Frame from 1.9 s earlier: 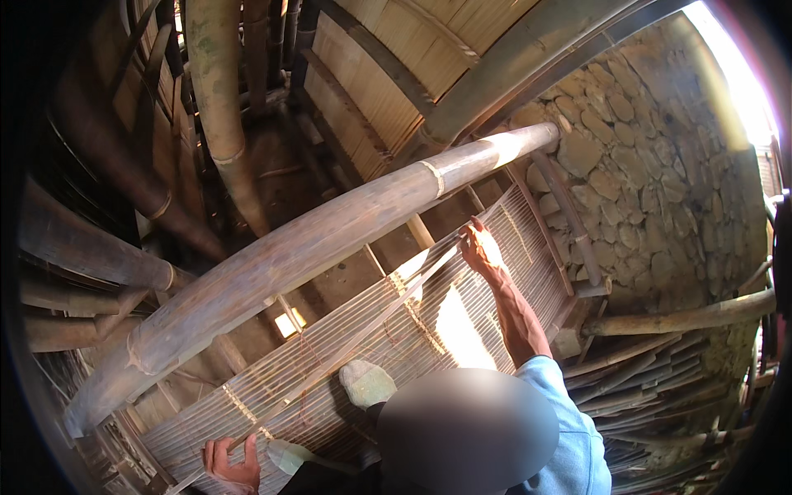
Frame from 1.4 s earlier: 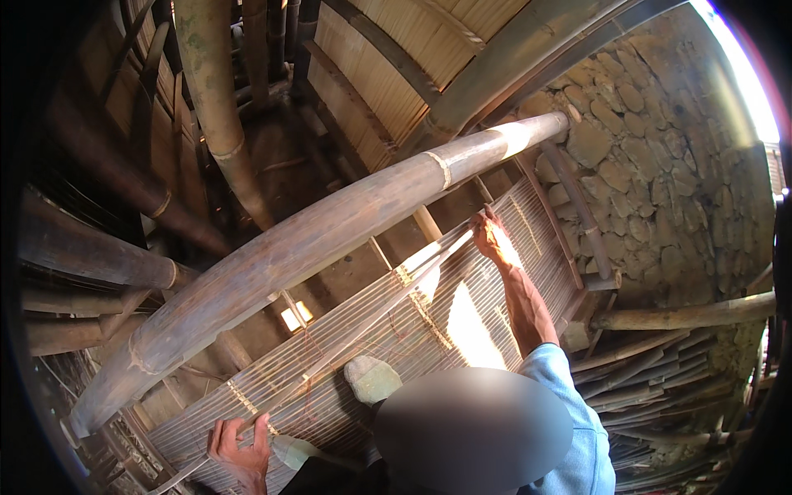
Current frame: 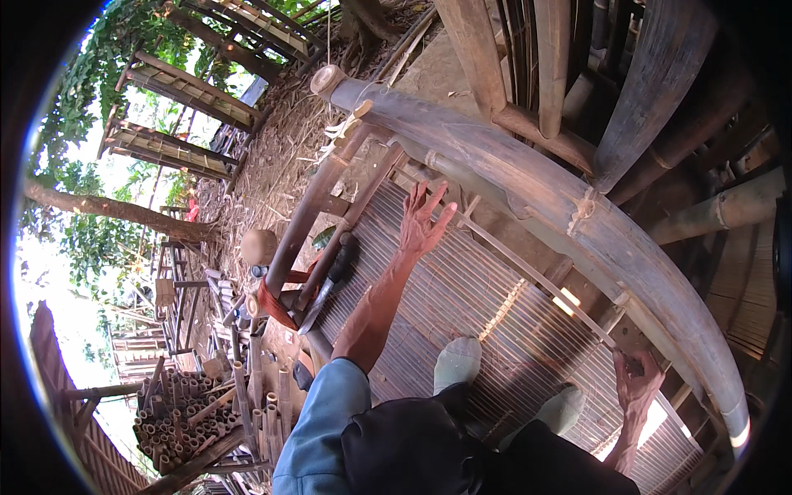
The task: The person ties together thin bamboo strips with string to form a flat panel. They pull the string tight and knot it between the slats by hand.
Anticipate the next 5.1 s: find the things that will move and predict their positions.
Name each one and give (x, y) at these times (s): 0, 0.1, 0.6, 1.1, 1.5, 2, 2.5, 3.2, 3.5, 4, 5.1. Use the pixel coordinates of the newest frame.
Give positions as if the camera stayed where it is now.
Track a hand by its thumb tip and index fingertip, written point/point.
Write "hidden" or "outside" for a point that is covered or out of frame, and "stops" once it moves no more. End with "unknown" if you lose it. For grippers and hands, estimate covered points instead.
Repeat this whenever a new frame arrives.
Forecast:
thin bamboo strip: (553, 290) (559, 297) (563, 306) (564, 306) (581, 319) (591, 325) (584, 324) stops
orange string: hidden hidden hidden hidden hidden hidden hidden (447, 297) (398, 308) (361, 312) (463, 229)
left hand: (454, 207)/(444, 181) (455, 210)/(445, 183) (451, 213)/(441, 189) (449, 214)/(437, 192) (440, 225)/(425, 206) (463, 239)/(456, 217) (443, 240)/(438, 225) (396, 279)/(385, 287) (300, 336)/(294, 348) (195, 345)/(200, 338) (459, 232)/(468, 195)
right hand: (620, 355)/(630, 361) (621, 360)/(632, 368) (614, 360)/(623, 361) (621, 355)/(633, 354) (635, 362)/(641, 361) (629, 363)/(632, 363) (630, 363)/(636, 359) (590, 313)/(595, 303) (539, 292)/(541, 283) (493, 252)/(497, 241) (478, 238)/(474, 234)

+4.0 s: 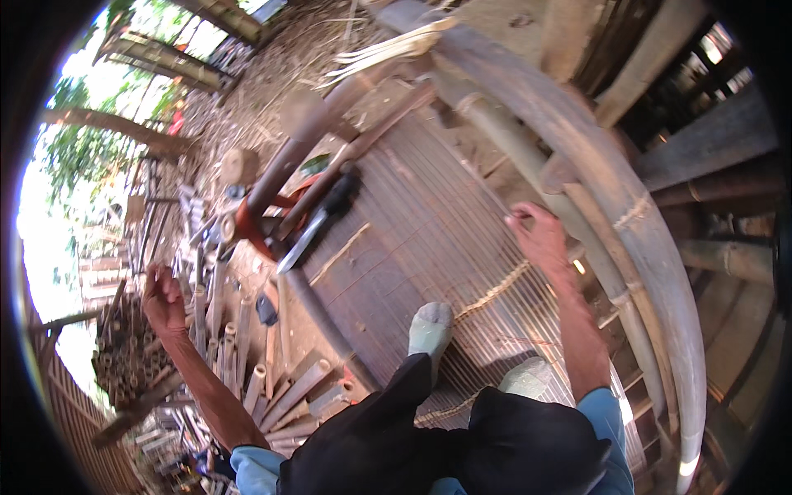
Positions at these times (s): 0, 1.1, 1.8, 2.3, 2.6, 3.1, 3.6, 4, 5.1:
orange string: (359, 254) (500, 176) (408, 218) (479, 178) (476, 178) (466, 184) (495, 170) (444, 178) (497, 221)
orange string: hidden hidden (538, 322) (538, 322) (538, 322) (538, 322) hidden hidden (592, 377)
left hand: (154, 272)/(160, 264) (484, 190)/(499, 154) (214, 330)/(214, 342) (448, 196)/(439, 182) (452, 192)/(449, 186) (441, 204)/(426, 206) (462, 168)/(457, 196) (382, 158)/(386, 179) (558, 343)/(549, 341)
right hand: (508, 219)/(513, 209) (502, 201)/(498, 196) (505, 213)/(509, 216) (500, 212)/(504, 220) (501, 212)/(506, 217) (510, 220)/(517, 230) (510, 216)/(517, 225) (536, 236)/(540, 236) (594, 345)/(597, 343)

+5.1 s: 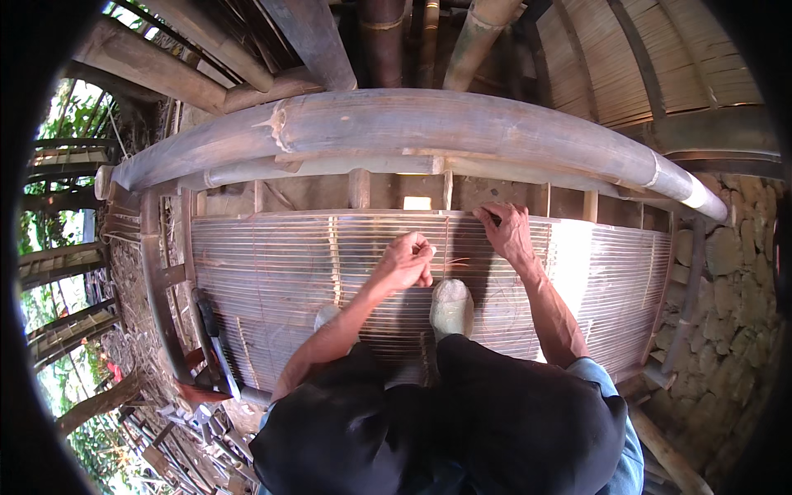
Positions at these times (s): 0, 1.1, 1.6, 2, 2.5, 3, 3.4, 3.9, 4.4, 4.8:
orange string: (445, 257) (404, 200) (434, 203) (452, 201) (447, 216) (435, 238) (437, 236) (378, 276) (442, 217) (440, 214)
left hand: (433, 251)/(427, 256) (332, 215)/(335, 218) (407, 214)/(401, 215) (437, 212)/(427, 210) (311, 238)/(300, 240) (292, 300)/(281, 279) (420, 249)/(423, 272) (281, 369)/(280, 384) (434, 235)/(419, 230) (426, 241)/(421, 234)
right hand: (476, 215)/(479, 209) (499, 216)/(499, 204) (448, 209)/(449, 201) (467, 207)/(467, 205) (493, 232)/(486, 235) (442, 296)/(439, 294) (439, 262)/(443, 248) (477, 210)/(484, 211) (472, 215)/(475, 214) (473, 217)/(477, 217)

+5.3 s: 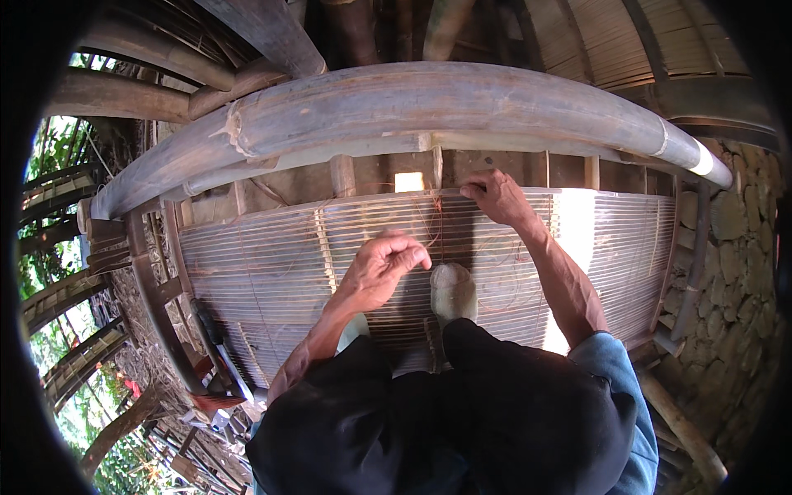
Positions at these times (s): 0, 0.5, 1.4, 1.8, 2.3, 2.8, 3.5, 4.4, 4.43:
orange string: (437, 226) (430, 209) (387, 267) (387, 271) (385, 257) (446, 224) stops
orange string: (511, 246) (511, 246) (511, 246) (511, 246) (524, 238) (531, 234) (536, 217) (649, 211) (651, 210)
left hand: (422, 248)/(425, 263) (344, 270)/(363, 306) (324, 365)/(330, 379) (315, 372)/(327, 382) (277, 347)/(296, 369) (368, 225)/(359, 203) (384, 173)/(385, 197) (289, 165)/(289, 139) (340, 154)/(343, 131)
right hand: (463, 189)/(469, 190) (444, 209)/(452, 195) (449, 190)/(456, 189) (409, 240)/(420, 225) (430, 234)/(440, 219) (532, 212)/(533, 228) (568, 261)/(572, 248) (546, 187)/(548, 186) (546, 187)/(548, 185)

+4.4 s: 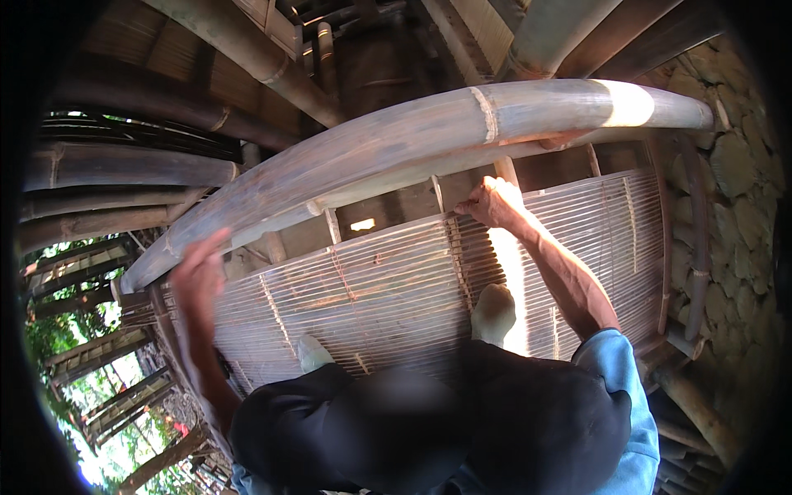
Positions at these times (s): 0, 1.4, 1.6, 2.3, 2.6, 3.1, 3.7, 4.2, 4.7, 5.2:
orange string: (402, 236) (455, 191) (448, 204) (417, 275) (434, 231) (445, 230) (427, 238) (428, 255) hidden hidden
left hand: (212, 255)/(217, 238) (405, 208)/(404, 175) (442, 230)/(420, 171) (303, 427)/(300, 438) (346, 313)/(336, 320) (437, 247)/(436, 249) (421, 222)/(412, 231) (421, 222)/(411, 232) (383, 220)/(382, 213) (484, 242)/(492, 222)
right hand: (463, 210)/(469, 206) (537, 197)/(528, 204) (491, 217)/(489, 214) (466, 205)/(470, 201) (464, 212)/(472, 211) (472, 217)/(483, 223) (407, 265)/(420, 269) (395, 307)/(409, 301) (595, 194)/(610, 186) (589, 210)/(590, 227)

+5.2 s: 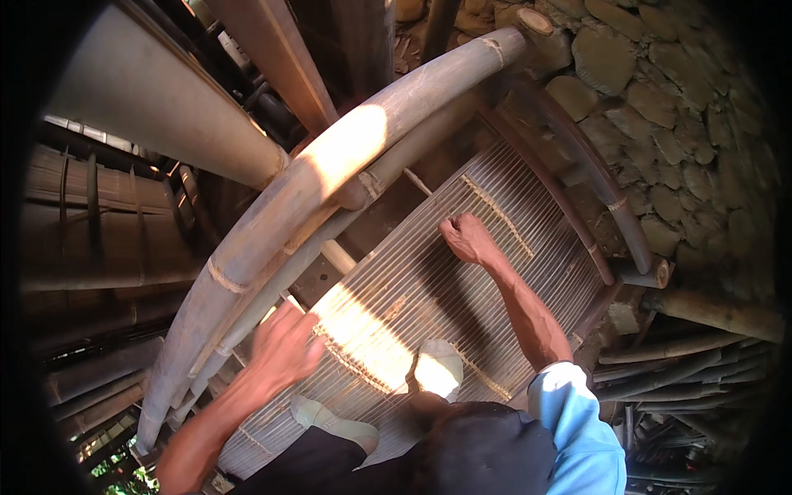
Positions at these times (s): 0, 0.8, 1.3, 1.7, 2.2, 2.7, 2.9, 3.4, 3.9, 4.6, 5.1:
thin bamboo strip: hidden hidden hidden hidden hidden hidden hidden hidden (159, 460) (199, 473) (233, 444)
orange string: (444, 224) (414, 214) (426, 180) (444, 232) (457, 249) hidden hidden hidden hidden hidden hidden
left hand: (321, 341)/(317, 322) (380, 238)/(376, 240) (423, 205)/(423, 205) (440, 274)/(437, 266) (490, 385)/(471, 387) (398, 391)/(385, 379) (291, 394)/(282, 388) (179, 474)/(189, 469) (164, 471)/(166, 468) (234, 454)/(229, 448) (282, 411)/(276, 405)
right hand: (443, 229)/(455, 243) (476, 177)/(470, 170) (435, 187)/(433, 180) (449, 268)/(458, 262) (456, 335)/(475, 320) (464, 352)/(476, 341) (467, 356)/(467, 344) (392, 349)/(389, 330) (382, 346)/(376, 327) (359, 359)/(345, 345) (297, 413)/(284, 395)

